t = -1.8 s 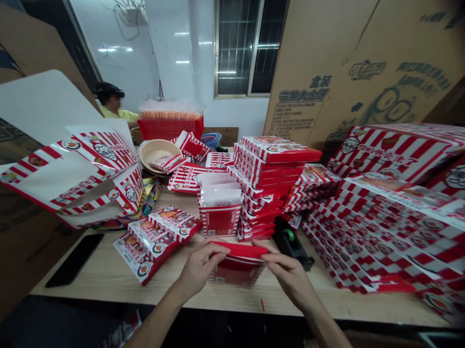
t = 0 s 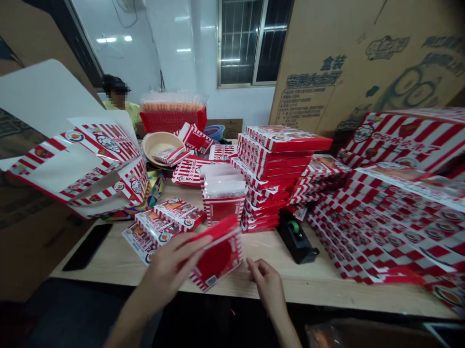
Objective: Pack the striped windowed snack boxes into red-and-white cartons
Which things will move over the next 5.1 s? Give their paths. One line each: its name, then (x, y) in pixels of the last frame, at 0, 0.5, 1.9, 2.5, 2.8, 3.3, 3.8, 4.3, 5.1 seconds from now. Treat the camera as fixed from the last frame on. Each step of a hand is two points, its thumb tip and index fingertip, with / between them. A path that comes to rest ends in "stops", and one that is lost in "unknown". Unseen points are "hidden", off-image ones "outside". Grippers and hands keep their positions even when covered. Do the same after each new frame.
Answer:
red striped windowed snack box: (217, 254) (173, 209) (182, 203) (182, 203) (182, 203) (182, 203) (182, 203) (182, 203) hidden
red striped windowed snack box: (224, 207) (222, 208) (235, 241) (234, 242) (234, 243) (237, 245) (248, 245) (255, 243) (171, 202)
left hand: (199, 255)/(213, 240) (189, 225)/(192, 215) (220, 225)/(231, 232) (224, 234)/(233, 222) (220, 241)/(229, 233) (220, 237)/(227, 233) (236, 241)/(242, 237) (247, 248)/(256, 241) (177, 211)/(183, 201)
right hand: (248, 257)/(251, 275) (232, 205)/(225, 196) (255, 227)/(251, 229) (250, 230)/(247, 227) (251, 243)/(246, 239) (306, 239)/(309, 246) (310, 258)/(316, 266) (258, 238)/(260, 260) (244, 202)/(249, 188)

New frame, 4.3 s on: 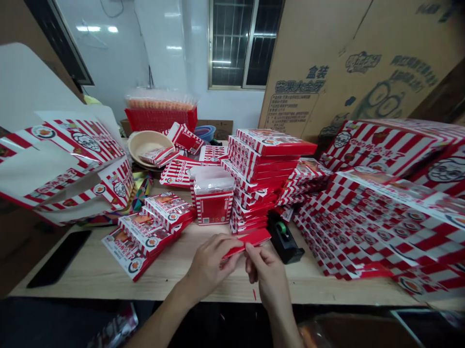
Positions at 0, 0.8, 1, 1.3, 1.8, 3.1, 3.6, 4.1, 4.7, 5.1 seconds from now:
red striped windowed snack box: (243, 246) (157, 205) (162, 203) stops
red striped windowed snack box: (214, 205) (214, 205) (214, 204) (220, 229) (224, 286) (228, 253) (227, 258) (224, 261) (223, 262) (228, 260)
left hand: (236, 253)/(245, 245) (164, 214)/(170, 204) (201, 208)/(193, 192) (206, 223)/(193, 207) (202, 244)/(210, 248) (205, 240)/(211, 233) (203, 245)/(213, 227) (213, 244)/(227, 252) (206, 257)/(223, 248) (211, 253)/(218, 250)
right hand: (247, 241)/(249, 264) (233, 204)/(239, 190) (229, 200)/(235, 187) (244, 225)/(241, 212) (246, 247)/(239, 247) (243, 245)/(239, 239) (249, 243)/(245, 238) (241, 247)/(237, 238) (244, 256)/(235, 251) (237, 270)/(230, 259)

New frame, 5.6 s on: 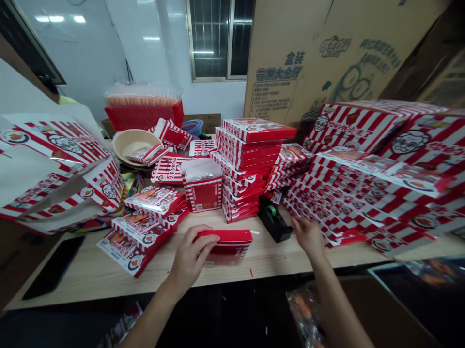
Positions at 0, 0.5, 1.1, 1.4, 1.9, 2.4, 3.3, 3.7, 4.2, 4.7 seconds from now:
red striped windowed snack box: (226, 246) (226, 246) (234, 240) (230, 242) (225, 279) (149, 188) (155, 196) stops
red striped windowed snack box: (203, 191) (203, 191) (203, 191) (203, 191) (203, 191) (203, 191) (211, 219) (221, 228) (230, 235) (228, 239)
left hand: (209, 242)/(217, 238) (212, 242)/(219, 238) (228, 248)/(232, 243) (228, 247)/(239, 231) (210, 273)/(225, 252) (149, 194)/(154, 184) (199, 223)/(202, 220) (208, 226)/(212, 226) (199, 208)/(216, 207) (213, 225)/(217, 231)
right hand: (286, 217)/(287, 221) (288, 226)/(290, 232) (245, 239)/(246, 254) (241, 240)/(247, 261) (250, 235)/(240, 229) (266, 232)/(264, 232) (232, 220)/(233, 205) (244, 223)/(240, 210) (254, 222)/(254, 219) (242, 230)/(244, 230)

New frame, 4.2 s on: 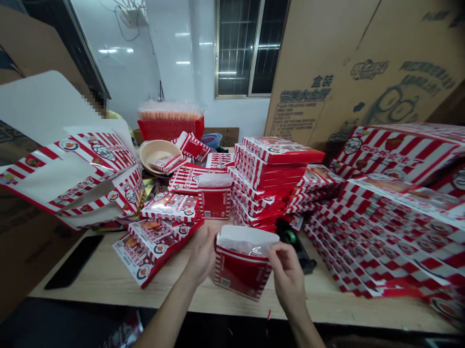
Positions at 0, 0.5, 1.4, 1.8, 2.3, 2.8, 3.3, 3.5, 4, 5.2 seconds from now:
red striped windowed snack box: (243, 262) (241, 267) (241, 268) (242, 266) (248, 265) (251, 264) (255, 264) (259, 267) (208, 244) (170, 198)
red striped windowed snack box: (215, 199) (215, 199) (215, 199) (215, 199) (215, 199) (215, 199) (215, 199) (215, 199) (215, 199) (239, 247)
left hand: (214, 227)/(230, 227) (226, 248)/(230, 255) (231, 259)/(235, 255) (231, 256)/(229, 236) (233, 263)/(236, 260) (238, 258)/(240, 252) (244, 268)/(246, 266) (246, 271)/(256, 264) (181, 248)/(196, 232) (214, 228)/(216, 217)
right hand: (272, 251)/(272, 248) (258, 259)/(260, 259) (260, 270)/(250, 257) (254, 269)/(254, 270) (303, 253)/(306, 258) (310, 271)/(309, 276) (269, 275)/(262, 287) (256, 259)/(251, 279) (248, 265)/(248, 285) (261, 249)/(265, 237)

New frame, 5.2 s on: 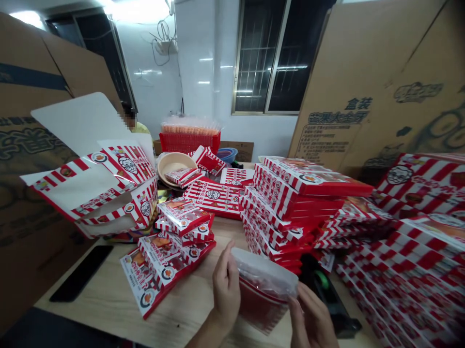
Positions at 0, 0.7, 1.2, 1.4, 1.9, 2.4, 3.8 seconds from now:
red striped windowed snack box: (262, 291) (252, 291) (258, 298) (257, 297) (263, 298) (265, 304) (191, 193)
left hand: (231, 260)/(233, 245) (241, 264)/(251, 274) (245, 286)/(256, 281) (241, 277)/(249, 278) (240, 284)/(247, 279) (245, 288)/(246, 279) (194, 219)/(206, 207)
right hand: (291, 300)/(296, 284) (279, 289)/(271, 281) (275, 286)/(270, 284) (278, 302)/(270, 288) (340, 289)/(336, 292) (358, 335)/(355, 339) (247, 289)/(242, 282)

